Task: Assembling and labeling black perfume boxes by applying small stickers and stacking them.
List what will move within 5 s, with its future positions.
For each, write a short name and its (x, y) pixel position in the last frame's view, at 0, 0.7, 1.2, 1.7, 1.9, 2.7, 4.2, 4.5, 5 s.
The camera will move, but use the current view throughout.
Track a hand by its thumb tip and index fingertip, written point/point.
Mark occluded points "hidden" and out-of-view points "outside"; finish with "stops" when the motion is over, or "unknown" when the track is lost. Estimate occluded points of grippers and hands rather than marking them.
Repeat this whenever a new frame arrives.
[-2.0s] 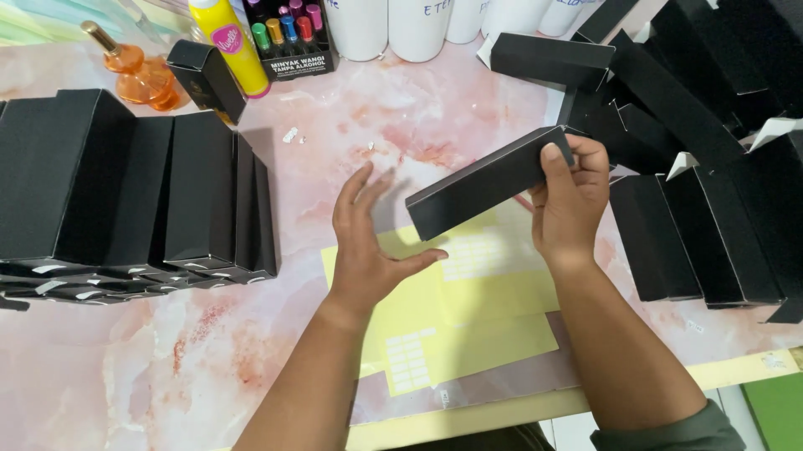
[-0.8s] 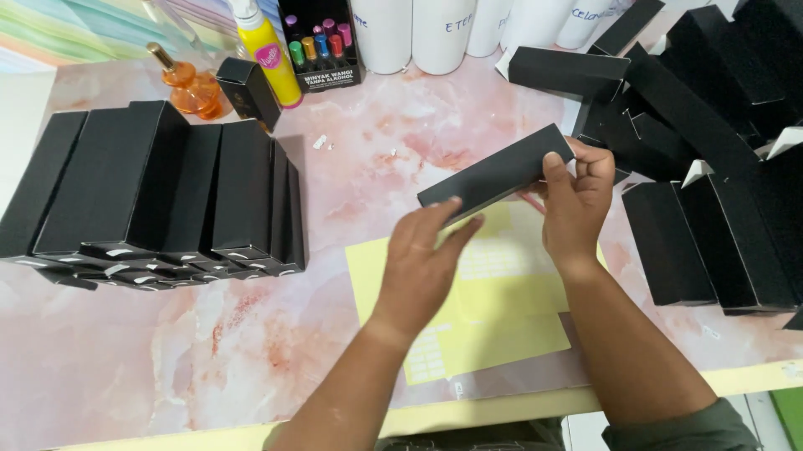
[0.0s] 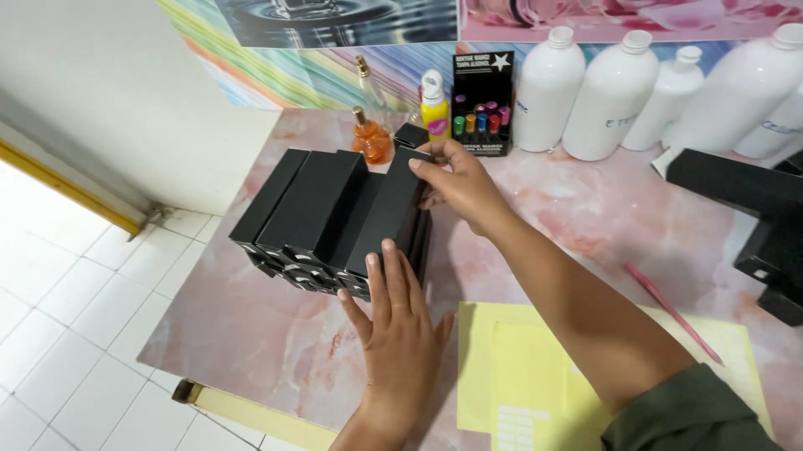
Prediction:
long black perfume box: (389, 210) (359, 206) stops
long black perfume box: outside outside outside outside outside outside (567, 276) (580, 295) (588, 306)
left hand: (450, 311)/(399, 254) (445, 279)/(391, 224) (545, 279)/(553, 258) (545, 280)/(536, 251) (613, 281)/(606, 240) outside (529, 277)/(527, 248) (535, 301)/(541, 252) (571, 312)/(546, 275)
right hand: (414, 162)/(419, 155) (390, 160)/(386, 127) (572, 291)/(569, 265) (558, 309)/(558, 285) (631, 313)/(638, 276) outside (602, 320)/(643, 250) (644, 288)/(630, 275) (641, 293)/(645, 298)

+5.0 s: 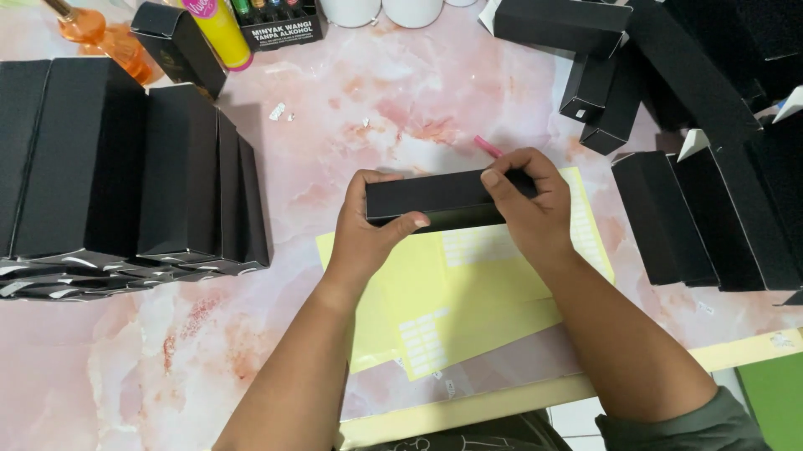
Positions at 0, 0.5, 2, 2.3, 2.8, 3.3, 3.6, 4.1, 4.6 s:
long black perfume box: (445, 199) (448, 188) (430, 186) (435, 176) (429, 185) (474, 160) (424, 198) (424, 192) (437, 194)
left hand: (428, 213)/(396, 179) (404, 192)/(399, 185) (408, 199)/(395, 185) (383, 184)/(380, 163) (404, 189)/(384, 173) (464, 250)/(457, 175) (425, 222)/(350, 138) (392, 200)/(353, 152) (415, 220)/(399, 205)
right hand: (491, 169)/(496, 173) (481, 180)/(499, 133) (490, 193)/(492, 167) (496, 187)/(496, 176) (467, 197)/(497, 133) (472, 190)/(490, 133) (452, 259)/(433, 185) (495, 174)/(475, 162) (460, 219)/(465, 195)

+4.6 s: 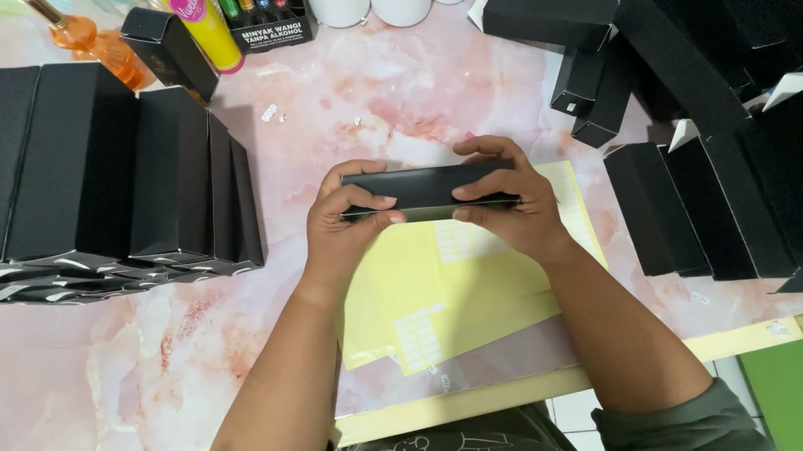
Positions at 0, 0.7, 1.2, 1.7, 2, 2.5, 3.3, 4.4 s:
long black perfume box: (429, 190) (436, 186) (436, 197) (427, 177) (425, 176) (432, 190) (440, 200) (449, 215)
left hand: (405, 216)/(389, 202) (415, 217)/(406, 195) (434, 218)/(397, 152) (406, 203)/(403, 194) (401, 202)/(394, 194) (397, 196)/(396, 185) (335, 185)/(389, 158) (394, 206)/(404, 167)
right hand: (450, 214)/(454, 190) (460, 197)/(463, 185) (430, 208)/(432, 210) (479, 171)/(481, 170) (493, 167)/(503, 149) (468, 188)/(470, 175) (514, 163)/(515, 136) (515, 186)/(523, 151)

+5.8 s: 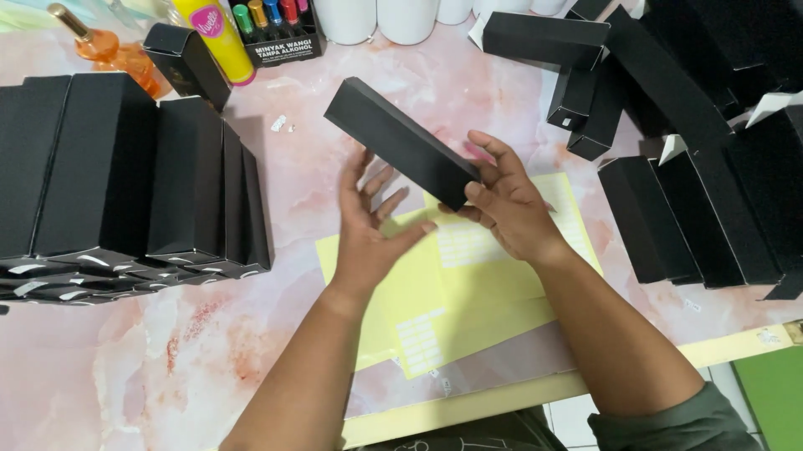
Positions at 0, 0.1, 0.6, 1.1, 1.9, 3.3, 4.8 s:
long black perfume box: (401, 143) (423, 150) (470, 167) (465, 171) (448, 196) (478, 191) (484, 159)
left hand: (438, 229)/(357, 154) (461, 253)/(432, 173) (457, 262)/(474, 232) (453, 253)/(429, 174) (401, 216)/(418, 185) (459, 275)/(448, 185) (432, 231)/(435, 199)
right hand: (469, 188)/(474, 135) (445, 234)/(450, 155) (476, 185)/(474, 151) (453, 208)/(534, 119) (514, 165)/(520, 150) (531, 152)/(525, 125) (492, 183)/(501, 128)

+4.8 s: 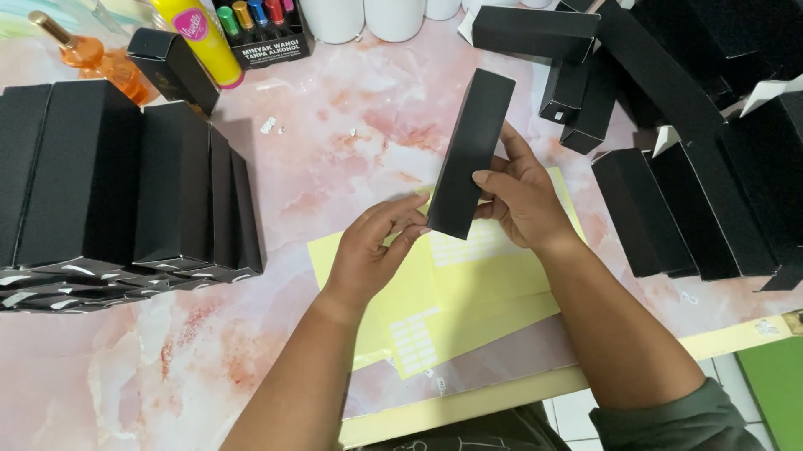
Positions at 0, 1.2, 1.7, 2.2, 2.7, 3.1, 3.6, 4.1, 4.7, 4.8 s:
long black perfume box: (470, 154) (382, 198) (368, 193) (353, 193) (355, 193) (382, 200) (375, 200) stops
pink pen: (503, 178) (503, 178) (495, 171) (487, 165) (467, 233) (466, 233) (511, 150) (489, 163) stops
yellow sheet full of white labels: (499, 236) (499, 236) (499, 233) (487, 230) (486, 222) (485, 228) stops
left hand: (420, 229)/(421, 197) (354, 186)/(323, 159) (340, 181)/(315, 152) (319, 174)/(309, 150) (324, 169)/(317, 155) (354, 182)/(347, 169) (349, 177)/(345, 165) stops
right hand: (480, 178)/(488, 122) (432, 260)/(427, 202) (521, 195)/(532, 177) (499, 202)/(499, 192) (461, 248)/(471, 219) (462, 262)/(460, 225) (450, 166)/(467, 183) (441, 186)/(461, 203) stops

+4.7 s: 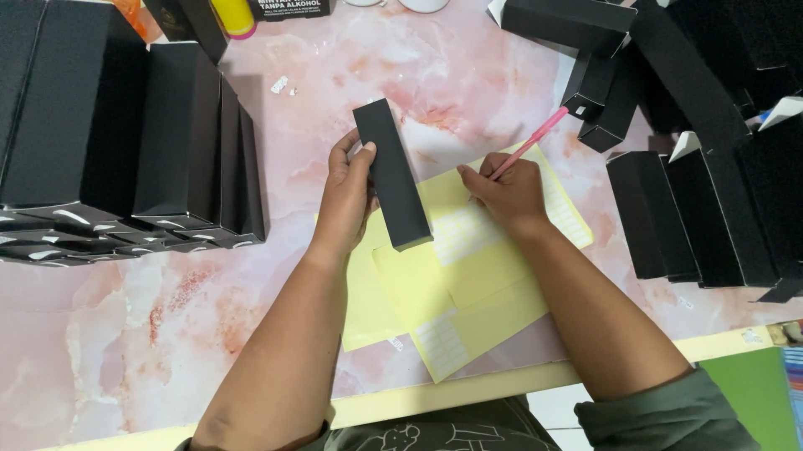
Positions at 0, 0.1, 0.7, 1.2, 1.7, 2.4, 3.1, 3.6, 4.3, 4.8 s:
pink pen: (521, 152) (517, 151) (520, 154) (522, 148) (520, 151) (532, 152) (522, 148) (522, 147) (536, 134) (524, 164)
right hand: (464, 173)/(478, 192) (462, 176)/(478, 195) (462, 172)/(478, 192) (470, 169)/(483, 190) (465, 169)/(480, 190) (473, 163)/(485, 185) (475, 170)/(485, 190) (474, 171)/(486, 191) (527, 174)/(549, 186) (518, 180)/(530, 178)

